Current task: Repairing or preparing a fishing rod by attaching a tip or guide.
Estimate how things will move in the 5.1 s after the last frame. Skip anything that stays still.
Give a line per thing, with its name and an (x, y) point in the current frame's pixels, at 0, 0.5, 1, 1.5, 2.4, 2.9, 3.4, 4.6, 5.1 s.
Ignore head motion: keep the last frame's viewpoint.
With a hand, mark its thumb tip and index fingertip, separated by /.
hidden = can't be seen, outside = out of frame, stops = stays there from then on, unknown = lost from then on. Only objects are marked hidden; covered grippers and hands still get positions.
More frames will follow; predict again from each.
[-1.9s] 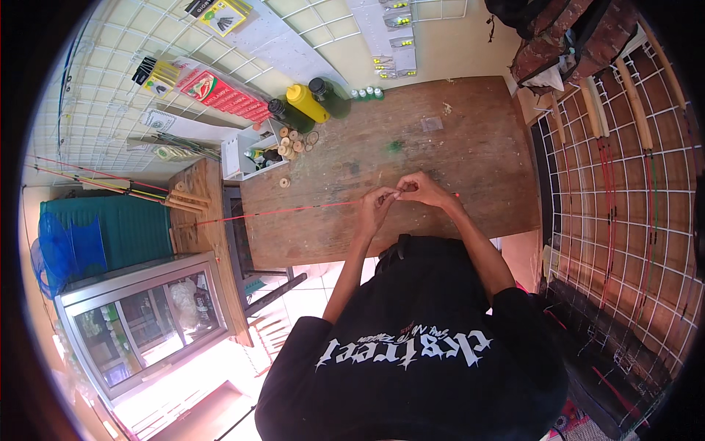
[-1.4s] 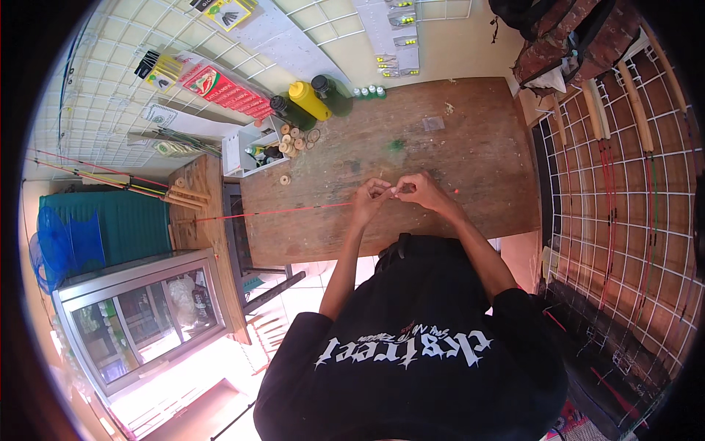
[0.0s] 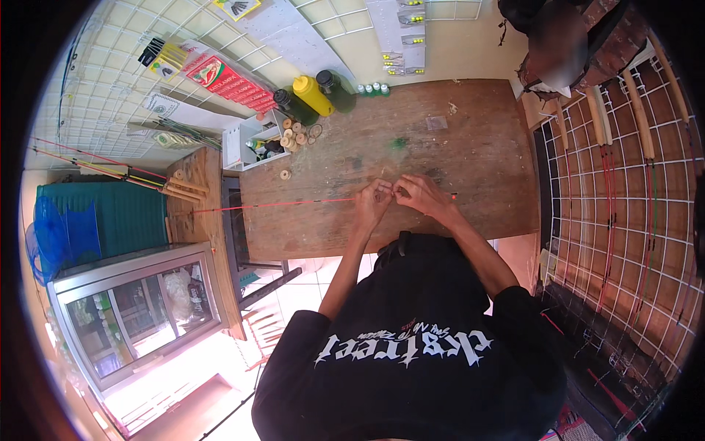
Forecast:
red fishing rod with wooden handle: (313, 202) (312, 201) (313, 201) (313, 200) (312, 200) (304, 186) (285, 149) (215, 85) (147, 77)
left hand: (390, 195)/(389, 186) (390, 189)/(384, 181) (387, 189)/(382, 180) (378, 191)/(374, 182) (373, 193)/(373, 187) (343, 193)/(336, 180) (266, 183)/(258, 168) (187, 166)/(180, 150) (155, 102)/(152, 80)
right hand: (399, 197)/(400, 190) (396, 194)/(398, 190) (399, 196)/(399, 191) (405, 196)/(407, 193) (403, 197)/(403, 193) (409, 167)/(407, 166) (417, 97)/(400, 88) unknown

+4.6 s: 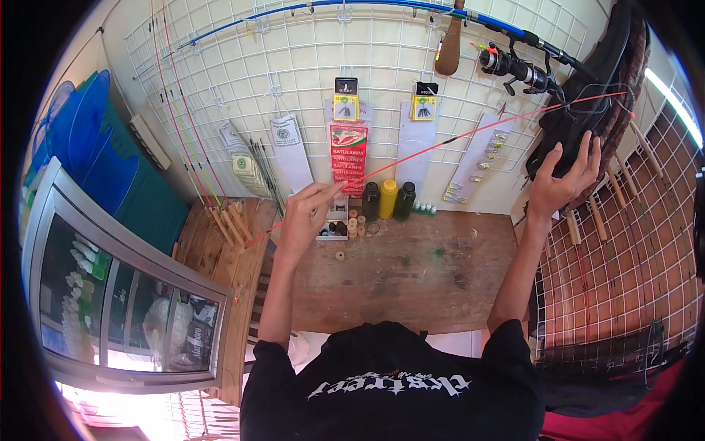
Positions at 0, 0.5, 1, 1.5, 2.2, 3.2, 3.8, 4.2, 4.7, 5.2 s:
red fishing rod with wooden handle: (413, 155) (388, 110) (376, 130) (396, 140) (413, 128) (411, 141) (404, 147) (411, 137) (408, 124) (387, 132)
left hand: (332, 197)/(342, 180) (380, 132)/(383, 115) (381, 117)/(381, 105) (401, 134)/(398, 118) (381, 241)/(381, 237) (372, 250)/(375, 254) (374, 270)/(376, 273) stops
right hand: (560, 147)/(583, 133) (415, 179)/(424, 164) (378, 209)/(388, 193) (383, 229)/(389, 219) (393, 227)/(392, 223) (391, 232)/(390, 229) (386, 233)/(390, 232) (386, 234)/(391, 232) (386, 245)/(391, 238) (388, 252)/(393, 242)

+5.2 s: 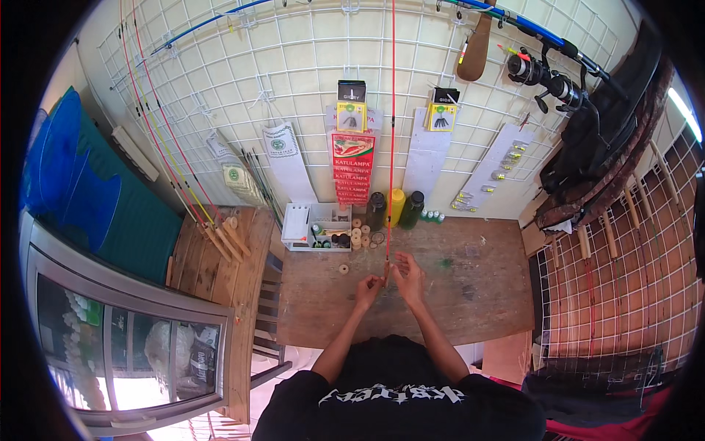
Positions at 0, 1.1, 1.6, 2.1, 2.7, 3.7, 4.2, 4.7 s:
red fishing rod with wooden handle: (392, 138) (434, 144) (438, 170) (429, 172) (431, 180) stops
small wooden line spool: (344, 269) (344, 269) (344, 269) (339, 269) (353, 317) (346, 309) (334, 275) (365, 297)
left hand: (381, 279)/(382, 283) (384, 287)/(381, 286) (327, 265)/(328, 263) (347, 272)/(344, 262) (352, 319)/(340, 301) (341, 309)/(344, 295) (325, 276)/(330, 272) (358, 299)/(366, 288)
right hand: (392, 265)/(397, 254) (393, 262)/(397, 256) (397, 264)/(402, 254) (397, 266)/(402, 254) (382, 301)/(381, 288) (399, 271)/(401, 268) (384, 304)/(385, 300) (387, 286)/(387, 283)

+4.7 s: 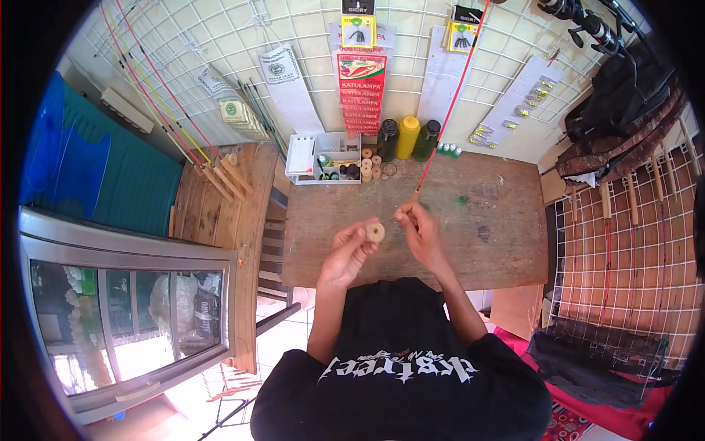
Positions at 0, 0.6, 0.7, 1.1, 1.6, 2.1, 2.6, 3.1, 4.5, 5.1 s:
small wooden line spool: (376, 232) (388, 243) (377, 228) (382, 231) (386, 248) (377, 225) (373, 222) (386, 238) (395, 230) (407, 227)
left hand: (368, 234)/(377, 222) (381, 242)/(385, 234) (372, 233)/(377, 225) (377, 233)/(378, 225) (379, 248)/(383, 234) (371, 229)/(371, 219) (364, 229)/(372, 218) (375, 238)/(384, 229) (386, 234)/(390, 221) (404, 233)/(405, 223)
right hand: (400, 220)/(400, 217) (400, 230)/(400, 226) (396, 233)/(396, 229) (393, 237)/(393, 233) (396, 241)/(396, 236) (389, 247)/(389, 241) (391, 242)/(392, 237) (398, 231)/(398, 227) (409, 227)/(402, 219) (409, 229)/(409, 220)

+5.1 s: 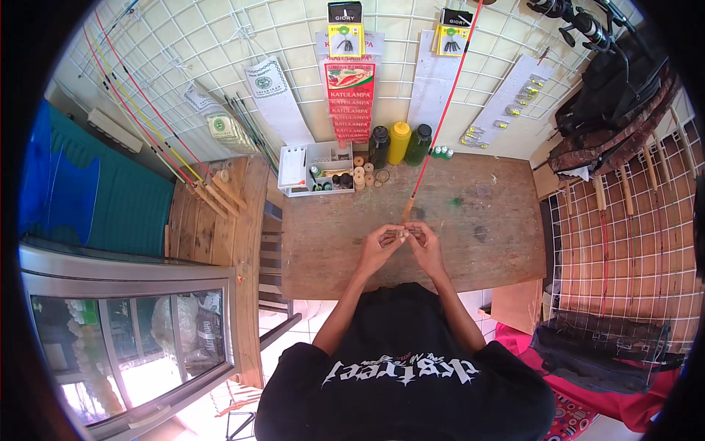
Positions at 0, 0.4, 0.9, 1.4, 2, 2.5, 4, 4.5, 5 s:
red fishing rod with wooden handle: (446, 106) (446, 106) (446, 106) (445, 105) (431, 108) (431, 109) (426, 108) stops
left hand: (402, 239)/(403, 229) (404, 242)/(403, 227) (409, 227)/(400, 204) (410, 211)/(410, 197) (405, 209)/(406, 194) (402, 212)/(404, 197) (401, 221)/(401, 206) stops
right hand: (407, 235)/(407, 226) (408, 236)/(408, 227) (409, 228)/(411, 215) (408, 226)/(410, 213) (406, 224)/(409, 211) (404, 225)/(406, 211) (401, 225)/(404, 213) (412, 223)/(414, 210) (407, 212)/(409, 205)

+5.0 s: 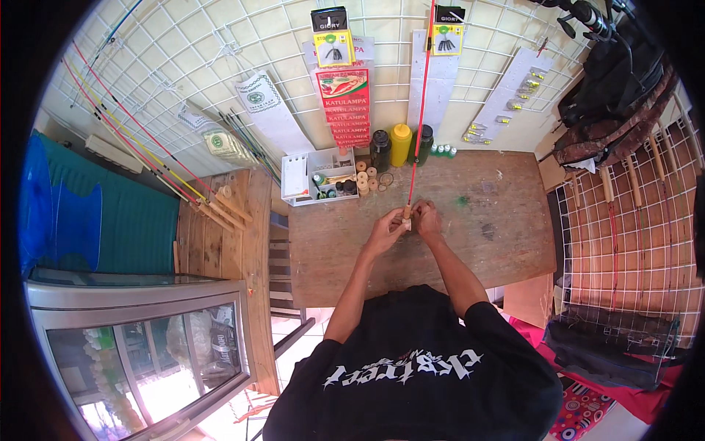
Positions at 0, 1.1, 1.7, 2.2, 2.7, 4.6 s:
right hand: (413, 213)/(415, 206) (426, 233)/(428, 225) (427, 227)/(427, 220) (425, 231)/(426, 225) (426, 227)/(425, 224) (420, 214)/(411, 205)

